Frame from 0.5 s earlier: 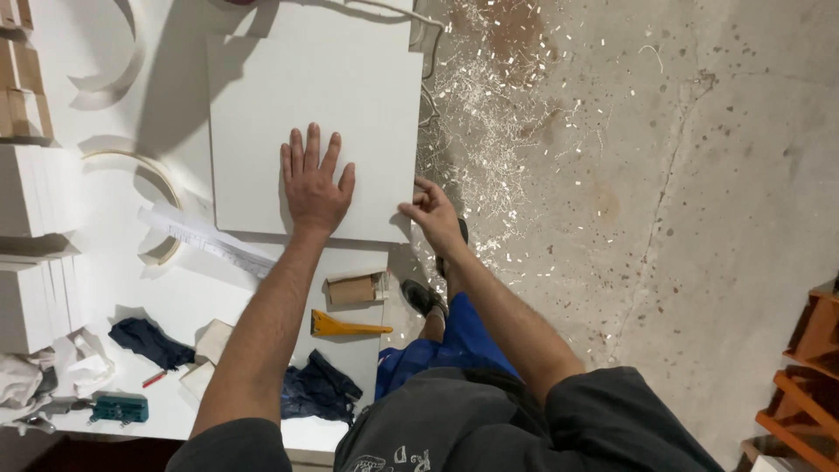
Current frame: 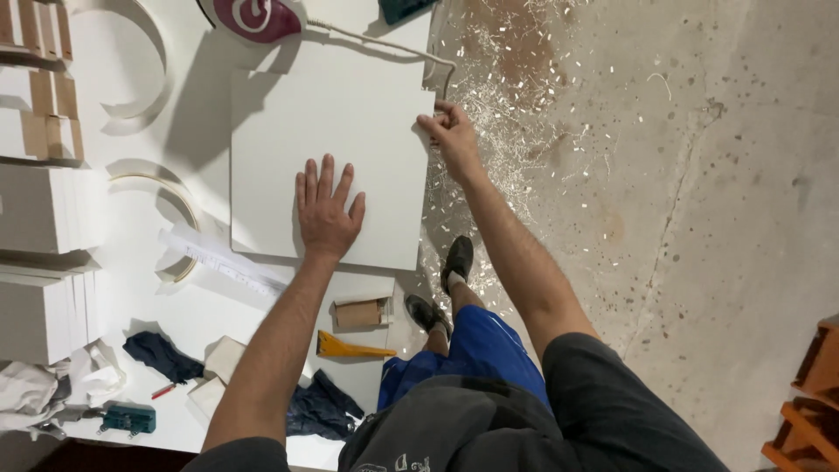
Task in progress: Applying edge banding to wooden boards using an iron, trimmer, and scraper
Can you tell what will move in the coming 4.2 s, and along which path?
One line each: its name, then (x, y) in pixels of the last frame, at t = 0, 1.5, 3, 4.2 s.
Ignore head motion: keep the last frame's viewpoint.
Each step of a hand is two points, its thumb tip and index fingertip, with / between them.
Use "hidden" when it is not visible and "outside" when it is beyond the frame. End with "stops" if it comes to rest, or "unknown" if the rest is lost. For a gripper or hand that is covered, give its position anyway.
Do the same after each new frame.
brown sanding block: (358, 313) (358, 313) (382, 296) (433, 104)
left hand: (363, 193)/(352, 166) (410, 176)/(387, 149) (394, 164)/(391, 142) (404, 170)/(394, 145)
right hand: (423, 113)/(435, 103) (426, 100)/(431, 89) (382, 296)/(378, 291) (426, 115)/(429, 96)

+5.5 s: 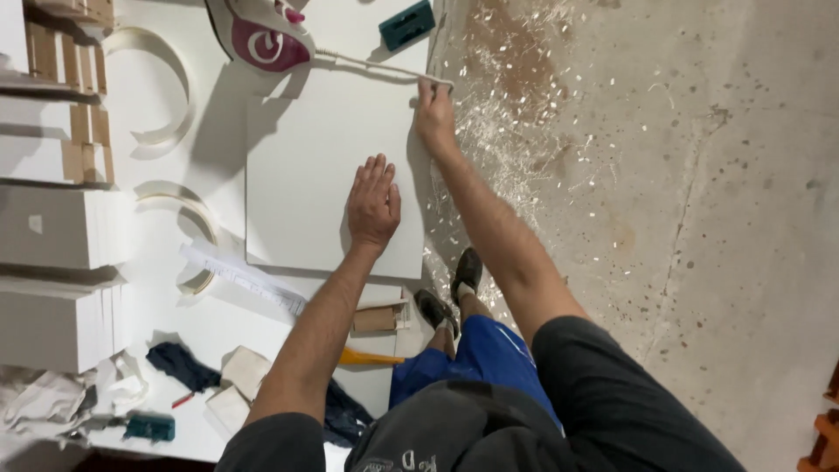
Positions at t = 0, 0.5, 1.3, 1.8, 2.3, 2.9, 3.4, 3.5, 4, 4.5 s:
white square board: (336, 185) (336, 185) (336, 184) (299, 197) (384, 200) (350, 197) (348, 190) stops
teal edge trimmer: (406, 25) (406, 25) (406, 25) (406, 25) (406, 25) (406, 25) (406, 25) (393, 24) (462, 268) (438, 298)
left hand: (393, 185)/(392, 165) (391, 183)/(391, 165) (282, 193)/(250, 183) (160, 206)/(207, 172) (297, 211)/(286, 183) (302, 193)/(270, 190) (398, 188)/(369, 152) stops
right hand: (420, 84)/(416, 89) (409, 288)/(415, 287) (409, 206)/(420, 209) (462, 178)/(488, 158) (476, 179)/(487, 189) (425, 185)/(428, 203) (418, 29)/(396, 7) (411, 26)/(386, 3) (462, 254)/(465, 249) (441, 287)/(441, 280)

